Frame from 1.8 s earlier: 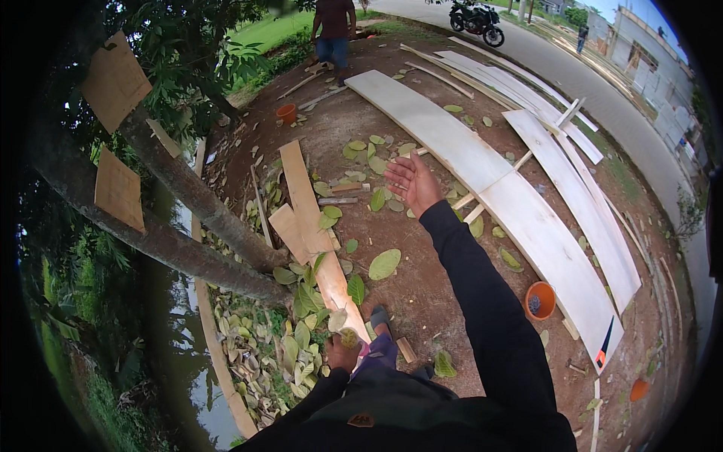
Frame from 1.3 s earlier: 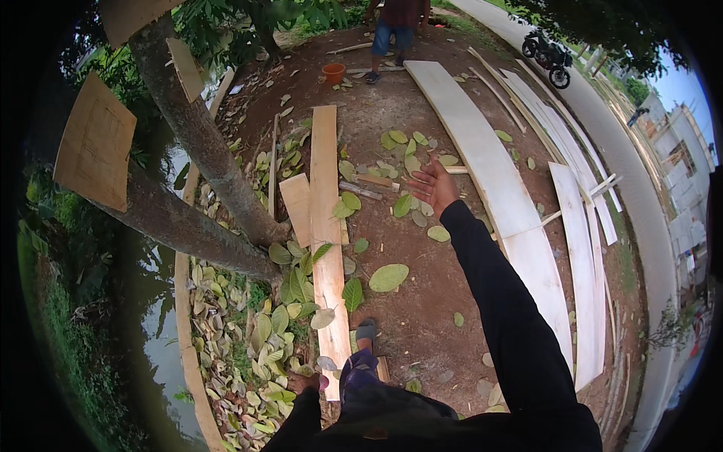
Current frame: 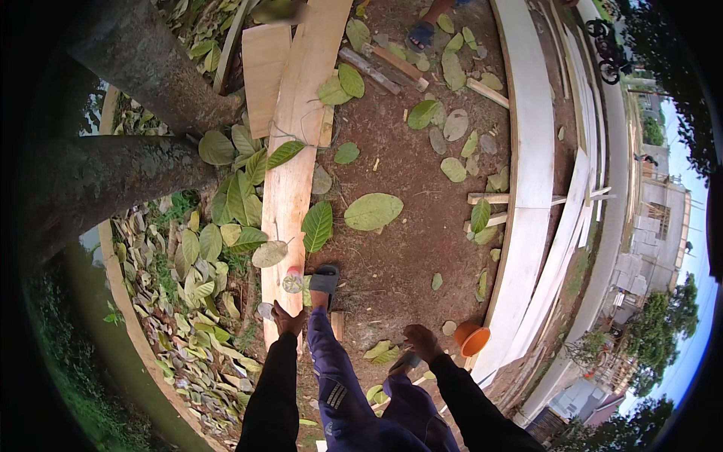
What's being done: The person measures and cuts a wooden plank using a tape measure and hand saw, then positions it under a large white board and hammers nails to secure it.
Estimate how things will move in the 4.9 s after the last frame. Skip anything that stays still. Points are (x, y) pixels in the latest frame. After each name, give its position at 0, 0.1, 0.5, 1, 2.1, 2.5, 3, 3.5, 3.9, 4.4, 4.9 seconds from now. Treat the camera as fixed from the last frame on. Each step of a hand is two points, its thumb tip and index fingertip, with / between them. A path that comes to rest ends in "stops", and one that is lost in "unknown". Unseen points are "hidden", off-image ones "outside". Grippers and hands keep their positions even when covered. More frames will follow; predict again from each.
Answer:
yellow and black tape measure: hidden hidden (606, 77) (557, 259) outside outside outside outside (454, 440) (447, 413) (447, 413)
left hand: (305, 311)/(271, 299) (300, 315)/(276, 306) (248, 336)/(253, 339) (377, 343)/(367, 330) outside/(437, 451) (511, 412)/(511, 410) (458, 421)/(454, 413) (459, 448)/(455, 446) (453, 406)/(447, 405) (452, 374)/(451, 372) (457, 368)/(457, 369)
right hand: (408, 335)/(406, 330) (414, 292)/(413, 285) (592, 150)/(559, 133) (572, 279)/(555, 264) outside outside outside outside (445, 440)/(445, 437) (432, 413)/(433, 411) (435, 411)/(436, 410)

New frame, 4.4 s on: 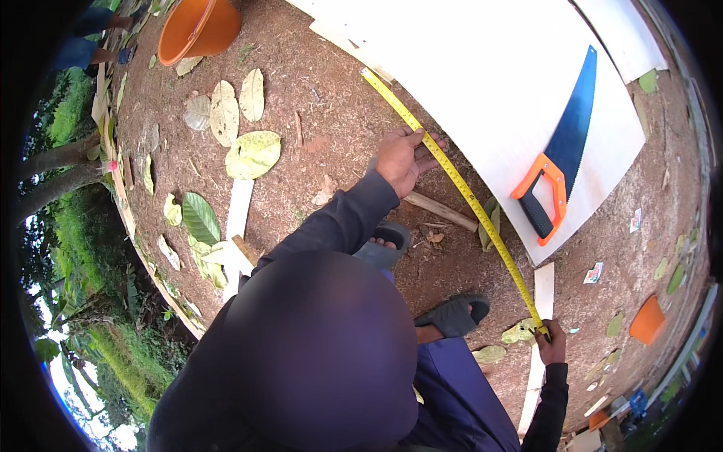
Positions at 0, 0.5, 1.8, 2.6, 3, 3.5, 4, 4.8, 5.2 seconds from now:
yellow and black tape measure: (543, 331) (537, 335) (553, 311) (557, 302) stops
left hand: (420, 129)/(428, 130) (410, 95)/(421, 99) (385, 77)/(392, 73) (374, 65)/(383, 63) stops
right hand: (538, 334)/(541, 326) (534, 326)/(539, 319) (541, 306)/(545, 294) (547, 303)/(547, 290) stops

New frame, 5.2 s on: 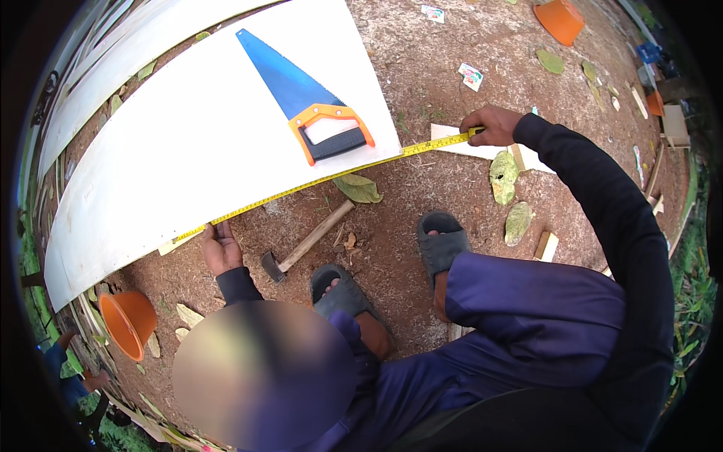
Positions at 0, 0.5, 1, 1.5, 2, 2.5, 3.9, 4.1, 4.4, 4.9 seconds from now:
yellow and black tape measure: (476, 133) (474, 133) (473, 130) (472, 141) (484, 184) (467, 261) (451, 229) (419, 221) (394, 216) (445, 194)
left hand: (204, 226)/(206, 217) (204, 226)/(206, 217) (207, 227)/(208, 219) (215, 222)/(217, 216) (230, 244)/(231, 237) (312, 228)/(316, 224) (310, 299)/(308, 285) (324, 359)/(322, 349) (341, 435)/(343, 431) (262, 408)/(267, 406)
right hand: (474, 143)/(464, 134) (474, 143)/(463, 133) (474, 141)/(464, 132) (479, 148)/(473, 138) (482, 193)/(474, 181) (460, 273)/(457, 254) (449, 238)/(440, 229) (418, 229)/(412, 222) (395, 223)/(389, 218) (446, 207)/(435, 194)

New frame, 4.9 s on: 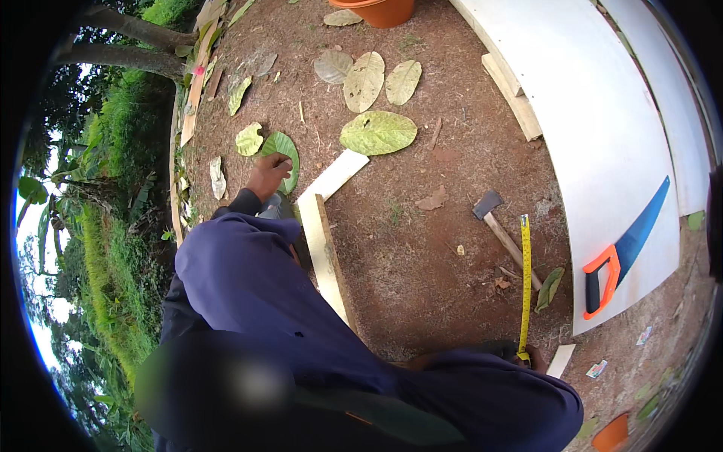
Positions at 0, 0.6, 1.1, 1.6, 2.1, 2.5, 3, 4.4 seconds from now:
yellow and black tape measure: (523, 358) (461, 417) (250, 413) outside (327, 436) (315, 392) (309, 387) (289, 400)
long pale wooden plank: (333, 282) (333, 282) (333, 282) (339, 378) (379, 362) (410, 377) (429, 350) (429, 350)
shorter wooden beam: hidden hidden (330, 376) (330, 376) (330, 376) (330, 376) (352, 393) (353, 433)
left hand: (287, 162)/(288, 165) (326, 159)/(334, 164) (327, 260)/(358, 258) (331, 270)/(352, 268) (322, 233)/(350, 235) (309, 294)/(335, 304) (295, 315)/(320, 316) (337, 388)/(357, 387)
right hand: (514, 360)/(523, 348) (453, 410)/(470, 410) (241, 412)/(245, 420) (331, 450)/outside (329, 433)/(338, 436) (317, 389)/(323, 389) (308, 383)/(320, 388) (292, 398)/(297, 405)

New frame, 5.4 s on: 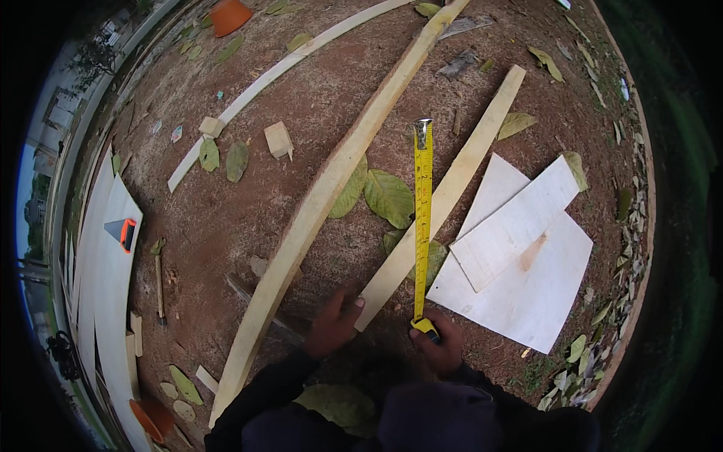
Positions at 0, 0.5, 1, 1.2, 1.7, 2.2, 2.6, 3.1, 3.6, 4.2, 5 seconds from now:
yellow and black tape measure: (426, 329) (334, 345) (360, 348) (362, 349) (237, 383) (242, 371) (271, 298) (265, 300) (269, 293) stops
shorter wooden beam: (450, 192) (414, 231) stops
left hand: (362, 303)/(351, 288) (284, 396)/(281, 386) (275, 367)/(273, 359) (263, 368)/(260, 359) (268, 421)/(270, 415) (261, 410)/(260, 405) (240, 405)/(232, 402) (240, 385)/(232, 382) (249, 357)/(242, 353) (257, 337)/(248, 334) (262, 323)/(257, 321)
right hand: (410, 334)/(414, 317) (323, 353)/(320, 333) (352, 358)/(347, 339) (357, 356)/(351, 340) (242, 394)/(240, 379) (246, 381)/(241, 365) (274, 306)/(263, 295) (274, 289)/(271, 283) (273, 290)/(270, 284) (275, 291)/(270, 286) (268, 295)/(267, 285)

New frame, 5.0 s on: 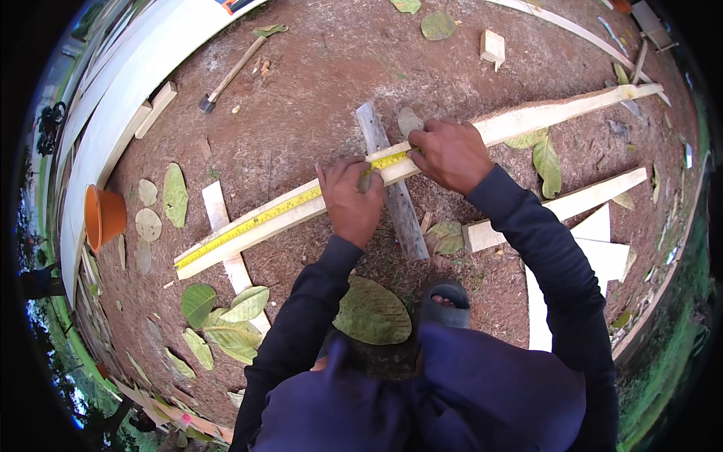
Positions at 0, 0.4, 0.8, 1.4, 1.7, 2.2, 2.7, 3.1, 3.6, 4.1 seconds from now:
yellow and black tape measure: (417, 154) (421, 151) (428, 155) (428, 156) (427, 155) (426, 155) (427, 156) (416, 144) (403, 82) (408, 80)
long pale wooden plank: (400, 162) (400, 162) (400, 162) (400, 162) (400, 162) (400, 162) (400, 162) (398, 166) (417, 170) (439, 172)
left hand: (376, 175)/(369, 169) (386, 173)/(381, 171) (390, 171)/(385, 173) (388, 178)/(383, 171) (381, 180)/(373, 163) (390, 174)/(377, 164) (391, 172)/(376, 164) (397, 168)/(367, 138) (407, 174)/(383, 153) (426, 169)/(403, 157)
right hand: (417, 153)/(423, 144) (423, 153)/(428, 144) (435, 150)/(435, 145) (433, 153)/(434, 144) (435, 151)/(434, 143) (434, 150)/(435, 144) (434, 151)/(436, 144) (404, 153)/(409, 122) (386, 93)/(398, 61) (289, 29)/(288, 4)

